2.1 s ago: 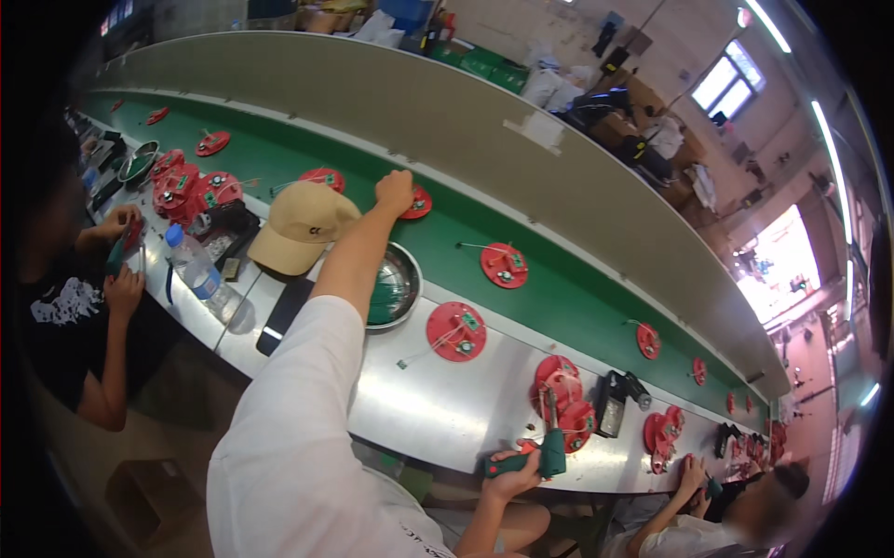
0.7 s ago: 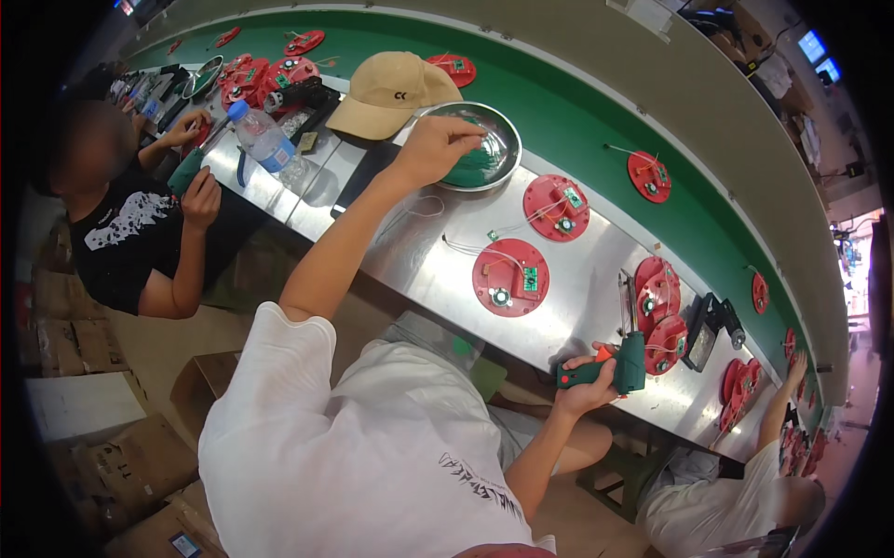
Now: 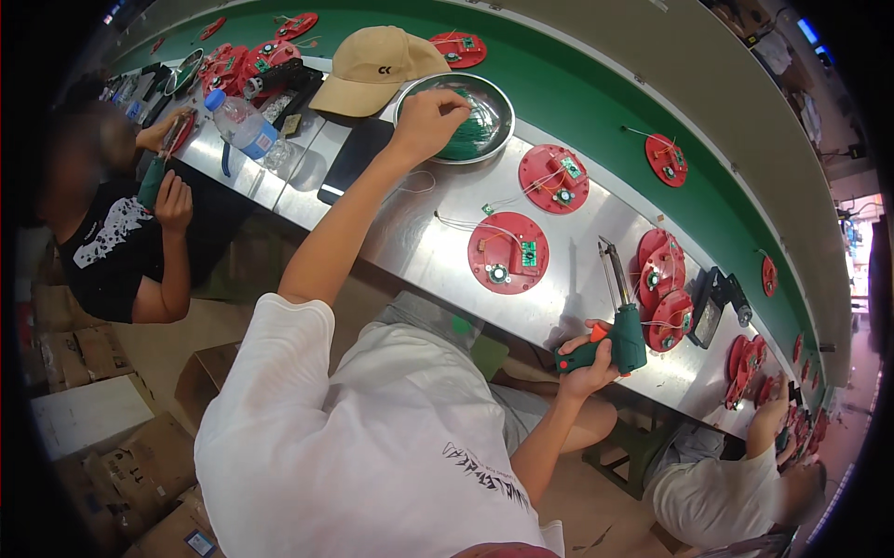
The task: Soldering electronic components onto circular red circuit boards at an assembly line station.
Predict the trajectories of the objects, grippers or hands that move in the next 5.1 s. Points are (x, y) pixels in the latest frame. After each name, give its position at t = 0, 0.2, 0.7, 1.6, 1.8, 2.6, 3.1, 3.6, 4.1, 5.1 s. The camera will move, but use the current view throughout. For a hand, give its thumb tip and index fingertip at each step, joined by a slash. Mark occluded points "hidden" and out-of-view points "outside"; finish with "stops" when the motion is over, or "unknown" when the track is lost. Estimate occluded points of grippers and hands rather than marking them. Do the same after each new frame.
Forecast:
green soldering gun: (626, 335) (617, 335) (585, 352) (609, 352) (610, 351) (592, 354) (587, 352) (586, 350) (606, 353) (592, 350)
short green wire: (467, 110) (479, 128) (515, 256) stops
left hand: (464, 111)/(464, 106) (474, 132)/(475, 124) (502, 266)/(504, 261) (503, 265)/(509, 256) (502, 265)/(507, 257) (506, 260)/(505, 254) stops
right hand: (609, 339)/(606, 319) (599, 340)/(598, 320) (558, 360)/(562, 344) (580, 360)/(577, 342) (586, 359)/(582, 342) (565, 363)/(568, 341) (561, 363)/(562, 341) (561, 361)/(565, 336) (579, 361)/(579, 340) (565, 360)/(569, 335)

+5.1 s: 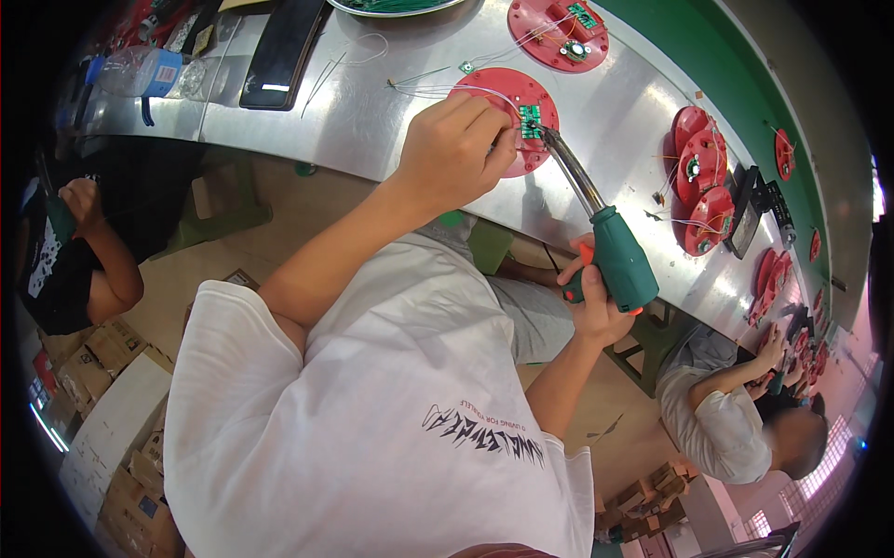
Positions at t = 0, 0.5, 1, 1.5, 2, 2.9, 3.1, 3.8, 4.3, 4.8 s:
green soldering gun: (622, 257) (621, 261) (614, 263) (618, 263) (613, 261) (617, 257) (624, 259) (638, 254) (643, 260) (645, 266)
left hand: (510, 133)/(502, 131) (498, 134)/(501, 127) (500, 137)/(507, 128) (500, 138)/(505, 129) (502, 137)/(507, 129) (503, 127)/(507, 120) (503, 129)/(507, 122) (503, 128)/(504, 122) (503, 127)/(504, 122) (492, 132)/(498, 123)
right hand: (589, 267)/(592, 233) (587, 268)/(593, 234) (581, 269)/(594, 230) (583, 271)/(595, 232) (580, 269)/(593, 232) (584, 268)/(595, 228) (588, 268)/(599, 229) (601, 262)/(609, 228) (608, 266)/(619, 231) (611, 269)/(623, 233)

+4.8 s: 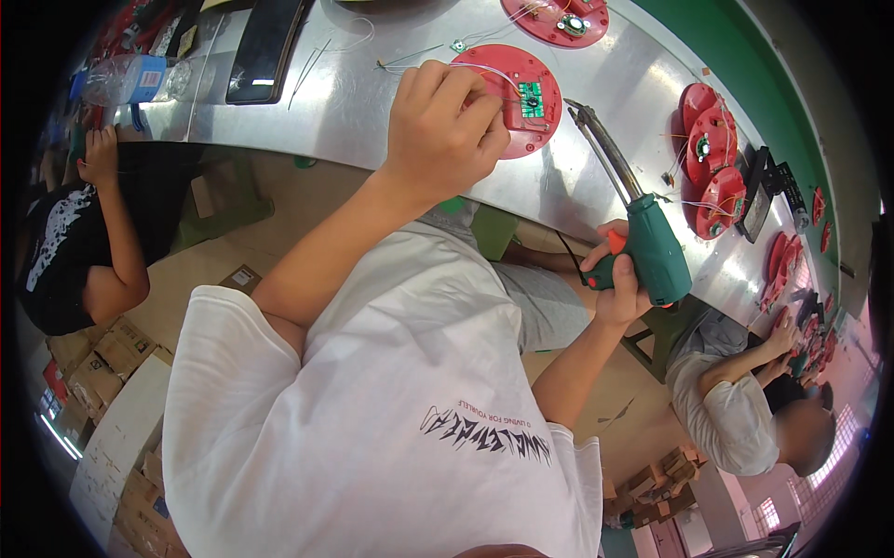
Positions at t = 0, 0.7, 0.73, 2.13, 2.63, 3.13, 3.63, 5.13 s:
green soldering gun: (655, 251) (626, 244) (626, 244) (695, 253) (688, 275) (697, 240) (684, 229) hidden
red disc with circuit board: (503, 102) (503, 102) (503, 102) (566, 102) hidden hidden hidden hidden
red disc with circuit board: hidden hidden hidden hidden hidden (631, 64) (535, 99) (535, 99)
left hand: (488, 113)/(493, 103) (498, 117)/(497, 114) (495, 117)/(498, 111) (541, 137)/(551, 89) outside (629, 51)/(642, 28) unknown
right hand: (620, 255)/(631, 216) (593, 255)/(603, 214) (592, 253)/(603, 214) (679, 253)/(668, 223) (681, 267)/(669, 243) (696, 241)/(682, 229) (714, 230)/(702, 213) outside

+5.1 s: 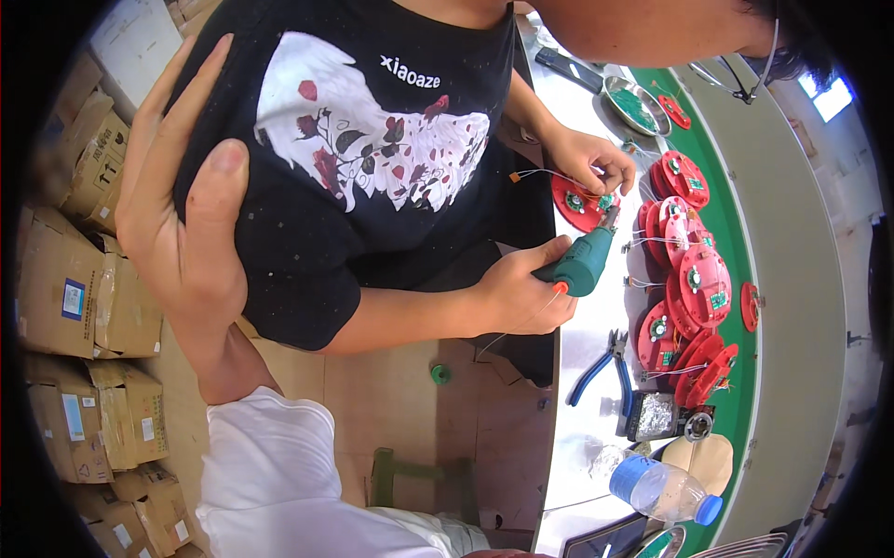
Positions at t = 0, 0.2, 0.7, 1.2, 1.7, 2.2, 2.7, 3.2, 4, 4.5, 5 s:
left hand: (221, 140)/(229, 43) (235, 133)/(241, 41) (291, 112)/(259, 19) (278, 122)/(217, 56) (255, 140)/(253, 47) (318, 170)/(328, 122) outside outside outside (581, 550)/(579, 544) outside/(570, 554)
right hand: (655, 519)/(654, 509) (656, 520)/(654, 511) (689, 517)/(687, 508) (709, 499)/(707, 491) (687, 524)/(687, 516) outside outside stops

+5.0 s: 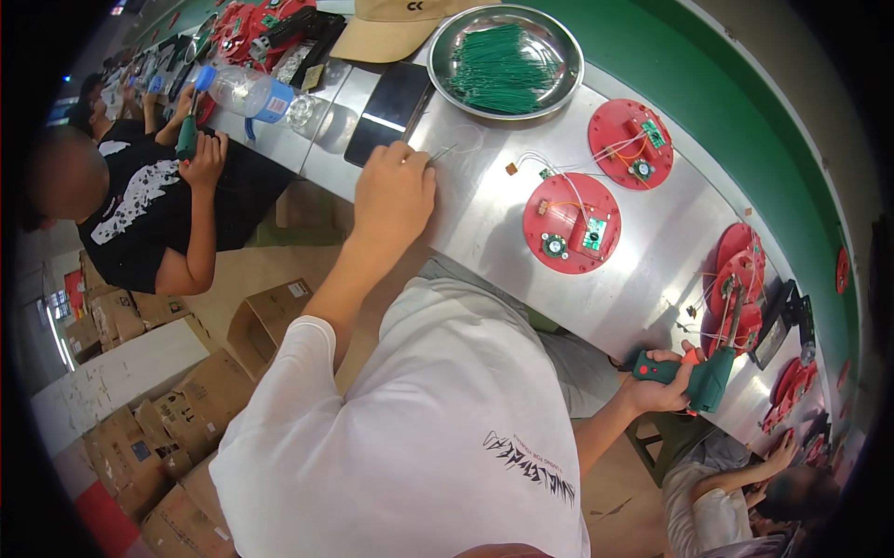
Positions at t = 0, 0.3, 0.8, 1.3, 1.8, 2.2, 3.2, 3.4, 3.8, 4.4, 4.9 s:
green soldering gun: (708, 378) (710, 378) (709, 381) (672, 378) (647, 357) (646, 354) (653, 363) (649, 363) (648, 357) (693, 366) (712, 353)
red disc with circuit board: (571, 223) (571, 223) (571, 223) (571, 223) (571, 223) (571, 223) (571, 223) (571, 223) (571, 223) (571, 223) (562, 240)
short green wire: (439, 155) (467, 185) (509, 285) (573, 237) (577, 227) (577, 227) (587, 230) (583, 230) (584, 228) (585, 223) hidden
left hand: (425, 166)/(425, 159) (454, 207)/(453, 189) (491, 283)/(500, 271) (541, 241)/(556, 236) (556, 229)/(559, 225) (557, 231)/(560, 226) (564, 239)/(579, 232) (565, 234)/(575, 231) (567, 232)/(576, 229) (567, 236)/(575, 229) (591, 254)/(588, 237)
right hand: (692, 363)/(699, 347) (695, 362)/(702, 347) (691, 363)/(697, 347) (642, 376)/(664, 342) (612, 356)/(624, 338) (612, 356)/(623, 335) (619, 364)/(634, 334) (616, 362)/(628, 338) (613, 358)/(623, 336) (667, 369)/(678, 337) (698, 349)/(694, 330)

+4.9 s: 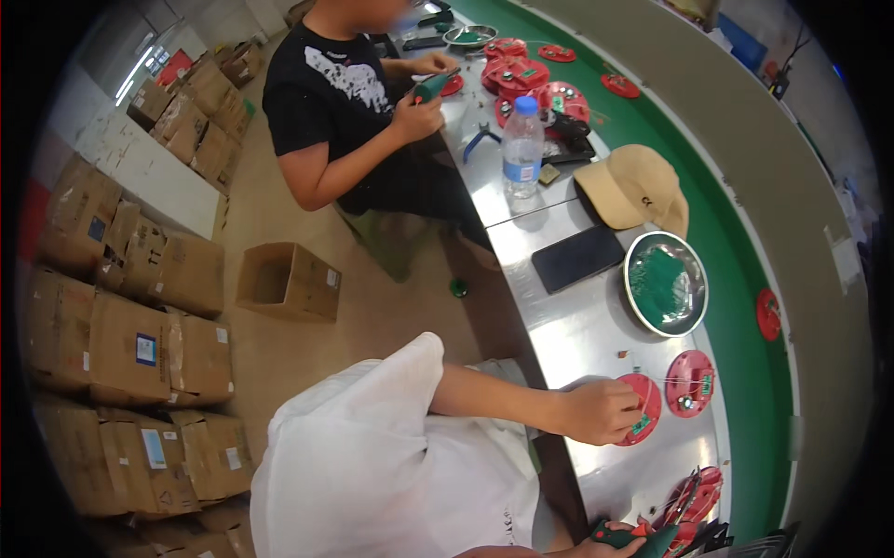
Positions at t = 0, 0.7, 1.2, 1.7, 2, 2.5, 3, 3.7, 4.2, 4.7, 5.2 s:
green soldering gun: (651, 541) outside outside outside outside outside outside (647, 556) (640, 554) (576, 511) (591, 506)
red disc with circuit board: (631, 409) (754, 326) (772, 323) stops
red disc with circuit board: (768, 314) (768, 314) (767, 342) (633, 444) (612, 392) (619, 387) stops
short green wire: hidden hidden hidden hidden hidden hidden (689, 271) (684, 271) (653, 334) (615, 392) (617, 393)
left hand: (625, 430)/(633, 418) (733, 320)/(744, 305) (762, 339)/(772, 332) (615, 420)/(628, 431) (617, 375)/(634, 384) (667, 286)/(669, 280) (681, 266)/(686, 264) (683, 262)/(686, 264) (642, 329)/(649, 329) (603, 386)/(615, 386) (606, 389)/(615, 386)
right hand: (642, 535)/(646, 521) (624, 554)/(632, 541) (618, 556)/(627, 546) outside/(633, 540) (638, 555)/(644, 541) (642, 555)/(643, 538) (645, 551)/(649, 537) (644, 547)/(646, 532) (632, 540)/(640, 528) (552, 494)/(567, 490) (566, 493)/(584, 483)

